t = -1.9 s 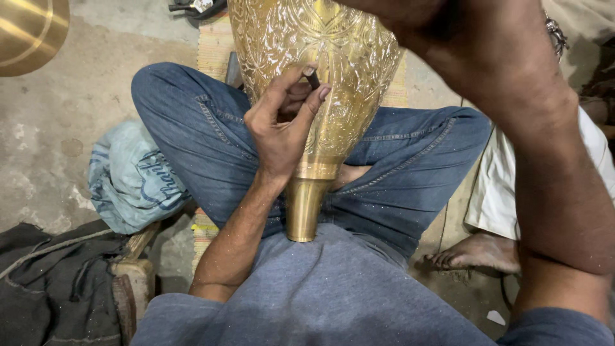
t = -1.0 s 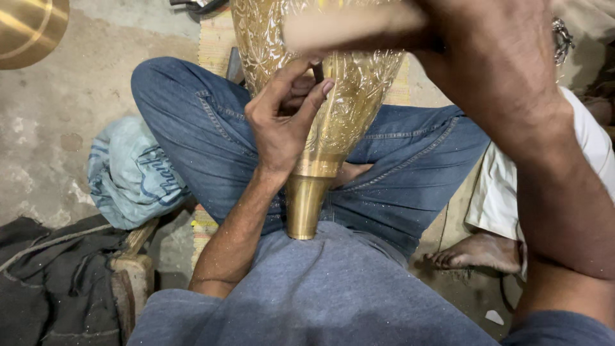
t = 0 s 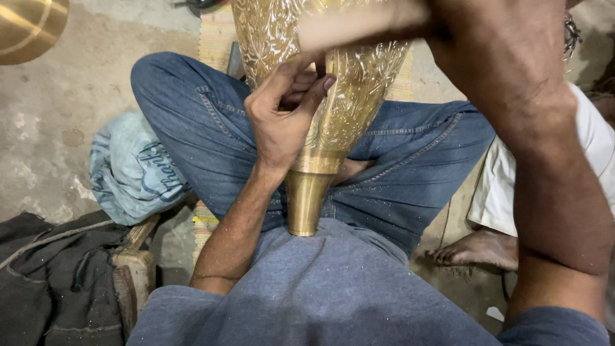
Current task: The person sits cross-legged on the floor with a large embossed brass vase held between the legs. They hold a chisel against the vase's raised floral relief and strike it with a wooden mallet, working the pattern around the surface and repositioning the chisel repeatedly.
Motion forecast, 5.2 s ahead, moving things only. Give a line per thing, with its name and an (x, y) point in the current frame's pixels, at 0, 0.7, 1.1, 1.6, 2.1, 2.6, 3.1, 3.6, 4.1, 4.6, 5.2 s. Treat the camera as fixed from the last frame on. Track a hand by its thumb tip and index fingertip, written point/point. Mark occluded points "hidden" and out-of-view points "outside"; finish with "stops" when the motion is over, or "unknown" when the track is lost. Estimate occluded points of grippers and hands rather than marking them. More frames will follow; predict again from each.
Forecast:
wooden mallet stick: (404, 19) (407, 36) (430, 22) (404, 44) (411, 57) (396, 71) (459, 62) (412, 59) (419, 52) (410, 65) (412, 70)
small dark metal chisel: (321, 67) (323, 69) (323, 67) (323, 74) (327, 74) (331, 74) (335, 66) stops
left hand: (328, 82)/(317, 54) (326, 83)/(317, 55) (329, 83)/(319, 55) (327, 85)/(321, 64) (318, 83)/(311, 61) (327, 87)/(333, 61) (329, 84)/(337, 52) stops
right hand: (429, 16)/(434, 10) (423, 31)/(430, 20) (418, 35)/(437, 17) (416, 42)/(422, 11) (427, 51)/(438, 40) (412, 85)/(418, 72) (422, 63)/(458, 36) (417, 73)/(435, 68) (423, 67)/(440, 48) (422, 65)/(438, 62) (426, 72)/(441, 72)

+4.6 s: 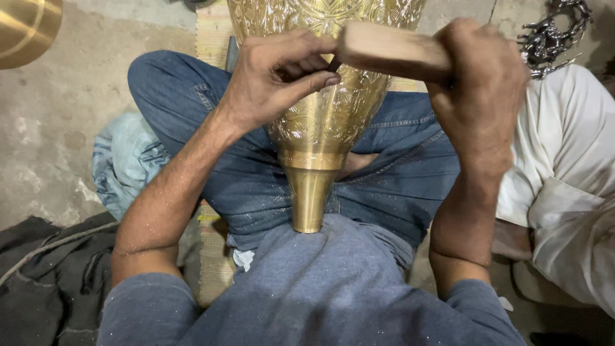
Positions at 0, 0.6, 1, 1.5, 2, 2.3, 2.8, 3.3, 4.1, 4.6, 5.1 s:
wooden mallet stick: (413, 55) (415, 60) (460, 52) (404, 65) (416, 67) (413, 62) (410, 47) (420, 54) (438, 35) (446, 38) (430, 38)
left hand: (329, 76)/(336, 44) (329, 77)/(337, 43) (331, 77)/(339, 43) (332, 78)/(341, 46) (332, 83)/(341, 49) (331, 85)/(330, 54) (332, 93)/(329, 60) (333, 90)/(331, 56) (334, 91)/(334, 60) (334, 90)/(335, 55) (336, 94)/(335, 67)
right hand: (425, 55)/(443, 50) (430, 61)/(446, 62) (423, 68)/(445, 58) (418, 78)/(450, 50) (427, 81)/(440, 72) (430, 88)/(438, 76) (424, 55)/(436, 32) (431, 58)/(449, 35) (409, 57)/(437, 27) (427, 58)/(444, 35) (414, 56)/(433, 49)

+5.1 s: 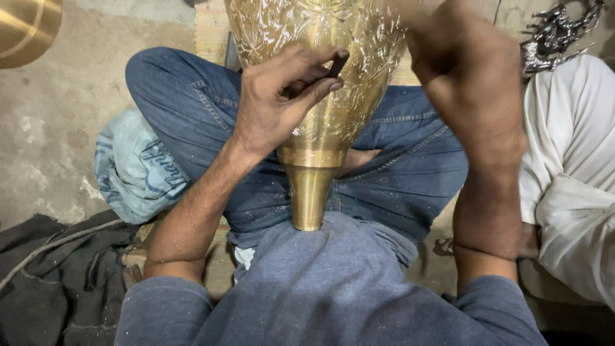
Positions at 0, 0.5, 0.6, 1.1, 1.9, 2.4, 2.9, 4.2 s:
wooden mallet stick: (432, 29) (442, 30) (415, 49) (416, 51) (450, 19) (456, 36) (445, 31) (410, 49)
left hand: (335, 89)/(334, 60) (335, 85)/(332, 55) (335, 85)/(331, 56) (335, 87)/(335, 57) (336, 86)/(337, 53) (335, 84)/(337, 48) stops
right hand: (416, 47)/(435, 40) (419, 48)/(437, 36) (421, 43)/(438, 26) (425, 49)/(443, 35) (423, 56)/(443, 26) (431, 54)/(452, 31) (418, 53)/(440, 37) (416, 60)/(438, 26)

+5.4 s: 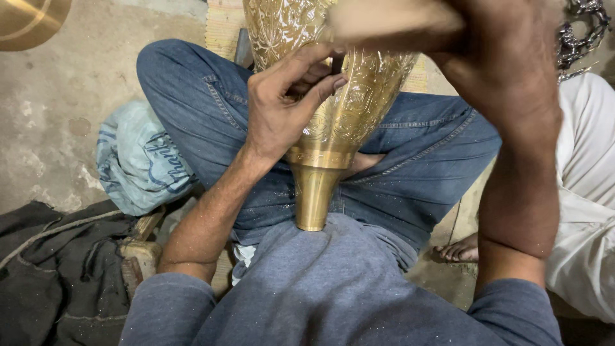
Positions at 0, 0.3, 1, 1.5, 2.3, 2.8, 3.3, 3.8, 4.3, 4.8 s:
wooden mallet stick: (418, 24) (457, 18) (428, 20) (446, 22) (420, 45) (420, 47) (423, 41) (423, 34) (424, 36) (418, 36)
small dark metal chisel: (337, 63) (337, 63) (335, 61) (338, 64) (335, 74) (330, 75) (335, 70) (337, 66) stops
right hand: (430, 33)/(446, 5) (417, 27)/(445, 8) (430, 38)/(447, 12) (424, 36)/(445, 11) (433, 39)/(444, 17) (439, 44)/(455, 27) (440, 37)/(447, 23) (441, 40)/(453, 24) (432, 38)/(449, 19) (434, 45)/(445, 27)

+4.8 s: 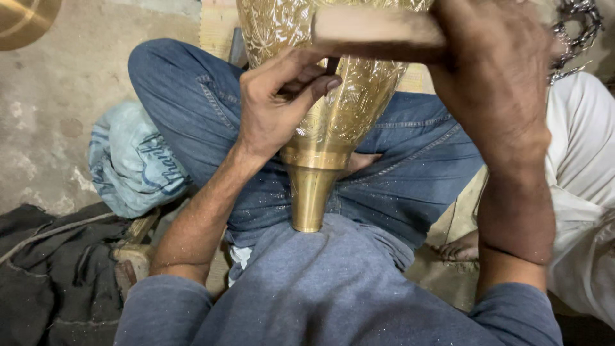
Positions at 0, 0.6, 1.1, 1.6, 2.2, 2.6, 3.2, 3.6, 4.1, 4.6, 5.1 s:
wooden mallet stick: (413, 36) (402, 28) (412, 46) (413, 38) (384, 50) (379, 41) (393, 53) (394, 51) (389, 46) (402, 58) (408, 61)
small dark metal chisel: (332, 65) (332, 63) (330, 67) (311, 88) (312, 87) (312, 87) (315, 87) (317, 87) (318, 86) (319, 95) (321, 94)
left hand: (332, 82)/(327, 51) (331, 84)/(325, 52) (328, 81)/(318, 44) (323, 100)/(309, 78) (320, 102)/(307, 90) (319, 100)/(308, 90) (322, 98)/(314, 84) (324, 101)/(314, 81) (326, 102)/(316, 79) (326, 102)/(319, 81) (325, 104)/(319, 83)
right hand: (429, 44)/(440, 26) (437, 53)/(443, 30) (428, 52)/(445, 31) (436, 35)/(439, 18) (437, 29)/(432, 11) (439, 40)/(438, 31) (438, 42)/(440, 28) (442, 44)/(443, 35) (439, 39)/(441, 38) (427, 49)/(434, 39) (437, 53)/(438, 39)

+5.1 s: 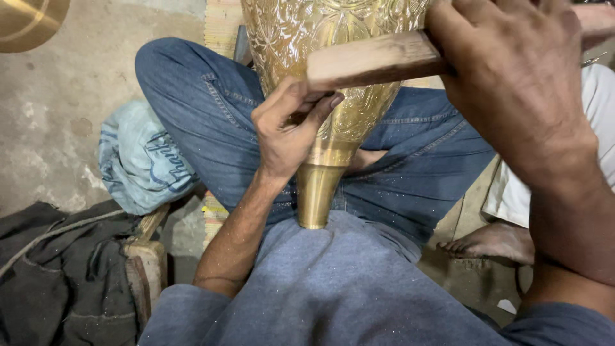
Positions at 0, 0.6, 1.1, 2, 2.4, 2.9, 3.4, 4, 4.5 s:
wooden mallet stick: (418, 55) (413, 42) (420, 66) (416, 76) (421, 86) (432, 77) (431, 89) (470, 67) (472, 62)
small dark metal chisel: (328, 90) (331, 90) (321, 83) (300, 70) (353, 81) (350, 91) (345, 97) (356, 88) (358, 86)
left hand: (333, 100)/(326, 79) (335, 106)/(328, 85) (337, 109)/(330, 85) (305, 77)/(300, 54) (348, 100)/(362, 76) (341, 109)/(353, 82) (340, 109)/(352, 81) (345, 107)/(356, 79) (346, 105)/(359, 76)
right hand: (448, 46)/(449, 31) (432, 63)/(443, 36) (444, 61)/(451, 45) (425, 106)/(441, 89) (428, 110)/(443, 85) (434, 94)/(457, 71) (438, 90)/(461, 75) (436, 90)/(466, 65) (439, 89)/(465, 71)

